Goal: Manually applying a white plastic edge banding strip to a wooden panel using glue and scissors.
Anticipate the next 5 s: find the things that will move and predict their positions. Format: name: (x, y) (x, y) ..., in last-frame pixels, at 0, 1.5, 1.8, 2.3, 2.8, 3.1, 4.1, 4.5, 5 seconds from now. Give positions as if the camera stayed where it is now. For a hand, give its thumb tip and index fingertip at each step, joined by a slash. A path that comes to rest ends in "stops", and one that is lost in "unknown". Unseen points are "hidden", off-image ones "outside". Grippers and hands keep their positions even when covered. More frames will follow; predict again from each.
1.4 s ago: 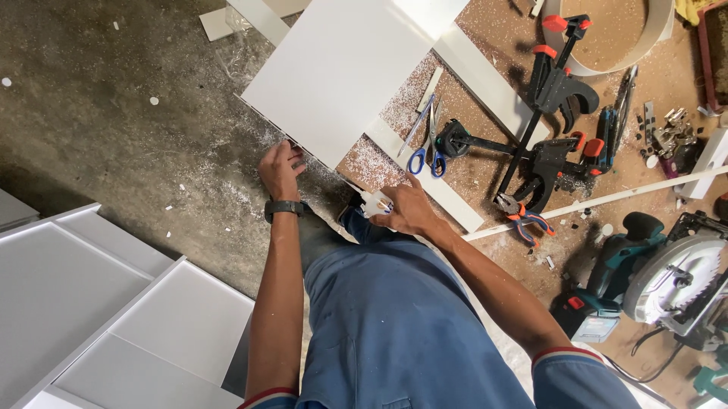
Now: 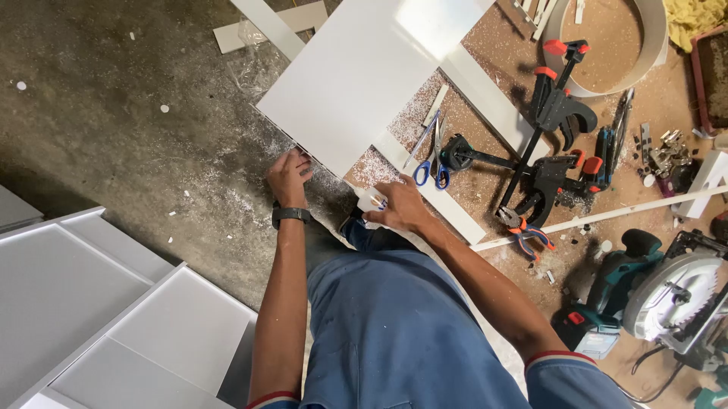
small translucent glue bottle: (372, 201) (361, 190) (354, 184) (349, 175) (349, 175) (342, 169) (332, 163) (320, 153) (320, 151)
right hand: (365, 220)/(373, 204) (352, 206)/(362, 192) (345, 201)/(358, 185) (336, 190)/(352, 180) (337, 192)/(354, 181) (328, 186)/(346, 171) (320, 183)/(339, 172) (310, 172)/(321, 159) (311, 169)/(323, 160)

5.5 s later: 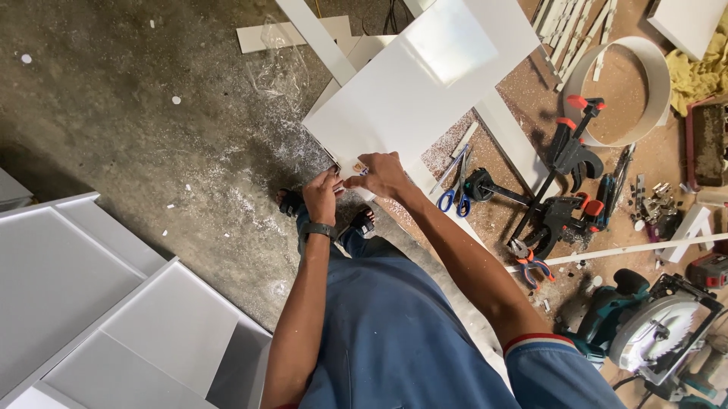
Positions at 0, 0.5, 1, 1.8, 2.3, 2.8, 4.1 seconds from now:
glossy white rectangular panel: (419, 85) (419, 85) (419, 85) (416, 57) (435, 58) (432, 58) (426, 76)
small translucent glue bottle: (357, 169) (395, 182) (502, 146) (487, 155) stops
white edge banding strip: (333, 160) (338, 164) (338, 164) (341, 171) stops
left hand: (331, 171)/(335, 166) (315, 171)/(309, 162) (311, 148)/(319, 102) (354, 202)/(377, 206) (357, 199)/(371, 198) (362, 200)/(377, 201) (366, 202)/(376, 202)
right hand: (346, 186)/(356, 177) (383, 203)/(392, 174) (485, 143)/(515, 141) (370, 224)/(388, 240) (328, 181)/(360, 208) (329, 181)/(364, 203) (320, 157)/(332, 172)

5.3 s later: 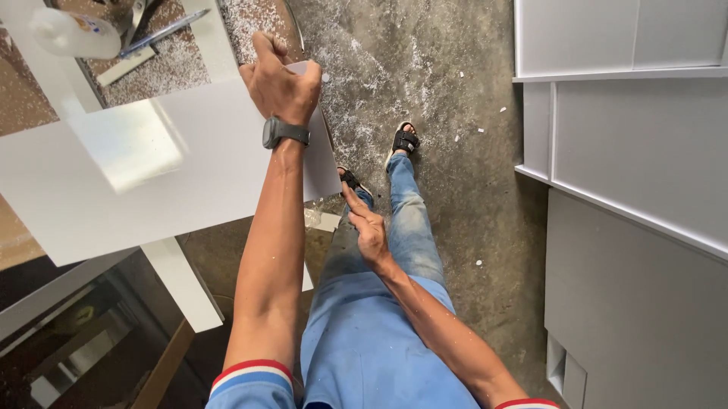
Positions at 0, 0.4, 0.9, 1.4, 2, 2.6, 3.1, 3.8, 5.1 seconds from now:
glossy white rectangular panel: (165, 165) (160, 168) (159, 171) (165, 170) (160, 174) (167, 170) (187, 186) outside outside
left hand: (302, 63)/(281, 51) (301, 65)/(281, 52) (304, 62)/(279, 52) (303, 53)/(278, 46) (287, 43)/(286, 43) (197, 221)/(189, 225) (188, 230)/(198, 226) outside/(152, 395) (56, 199)/(53, 317)
right hand: (353, 215)/(343, 185) (343, 181)/(332, 149) (330, 120)/(314, 88) (334, 124)/(320, 92) (379, 221)/(357, 204) (310, 59)/(289, 33) (274, 103)/(264, 85) (244, 233)/(105, 260) (195, 169)/(174, 188)

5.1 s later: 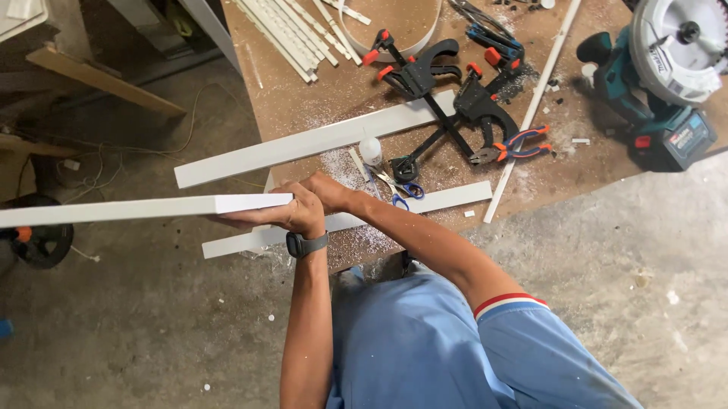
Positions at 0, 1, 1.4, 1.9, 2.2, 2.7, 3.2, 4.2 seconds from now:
glossy white rectangular panel: (148, 209) (248, 168) (238, 169) (233, 175) (233, 167) (227, 173) (224, 192) (244, 166)
blue-handled scissors: (395, 189) (394, 186) (396, 187) (401, 184) (422, 185) (429, 189) (429, 189) (438, 194)
left hand: (276, 184)/(221, 213) (238, 159)/(203, 149) (229, 137)/(198, 130) (230, 132)/(182, 107) (224, 119)/(196, 113) (228, 112)/(204, 105) (199, 171)/(202, 171) (210, 174)/(168, 142)
right hand: (296, 208)/(285, 195) (401, 187)/(397, 174) (420, 191)/(426, 172) (403, 202)/(413, 180) (427, 195)/(441, 178) (520, 165)/(522, 130) (521, 155)/(518, 117) (454, 196)/(438, 178)

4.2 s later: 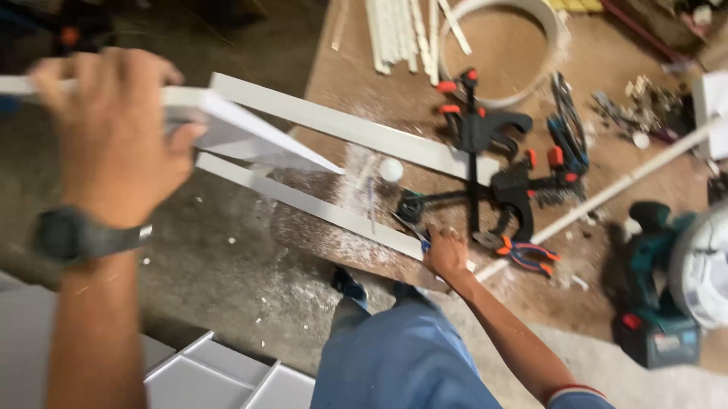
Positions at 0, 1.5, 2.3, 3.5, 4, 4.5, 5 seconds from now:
glossy white rectangular panel: (233, 131) hidden (204, 203) hidden hidden (175, 145) (53, 226)
blue-handled scissors: (422, 237) (351, 253) (350, 253) (348, 256) (348, 254) (387, 247) (355, 241)
right hand: (432, 250)/(429, 226) (341, 261)/(341, 252) (329, 259)/(335, 254) (330, 262)/(333, 261) (330, 258)/(335, 260) (360, 249)/(389, 251) (334, 248)/(340, 241)

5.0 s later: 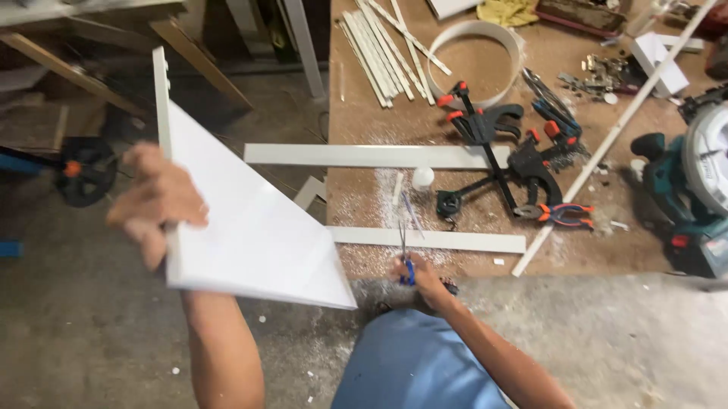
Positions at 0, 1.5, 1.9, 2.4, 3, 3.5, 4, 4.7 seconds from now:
glossy white rectangular panel: (245, 222) (242, 187) (232, 245) (251, 208) (277, 225) (271, 229) (283, 192) (301, 188)
blue-handled scissors: (406, 259) (474, 234) (420, 269) (408, 265) (409, 266) (410, 262) (403, 263) (401, 265)
white edge banding strip: hidden (380, 227) (369, 251) (362, 255) hidden hidden hidden hidden
left hand: (122, 237)/(198, 232) (216, 256)/(209, 228) (164, 296)/(142, 252) (210, 259)/(183, 226) (210, 255)/(219, 212) (203, 254)/(210, 216) (244, 221)/(244, 198) (234, 204)/(249, 169)
right hand: (395, 264)/(395, 259) (466, 239)/(454, 231) (410, 279)/(411, 264) (400, 268)/(401, 262) (397, 269)/(397, 271) (400, 273)/(399, 266) (398, 271)/(395, 269) (395, 272)/(400, 263)

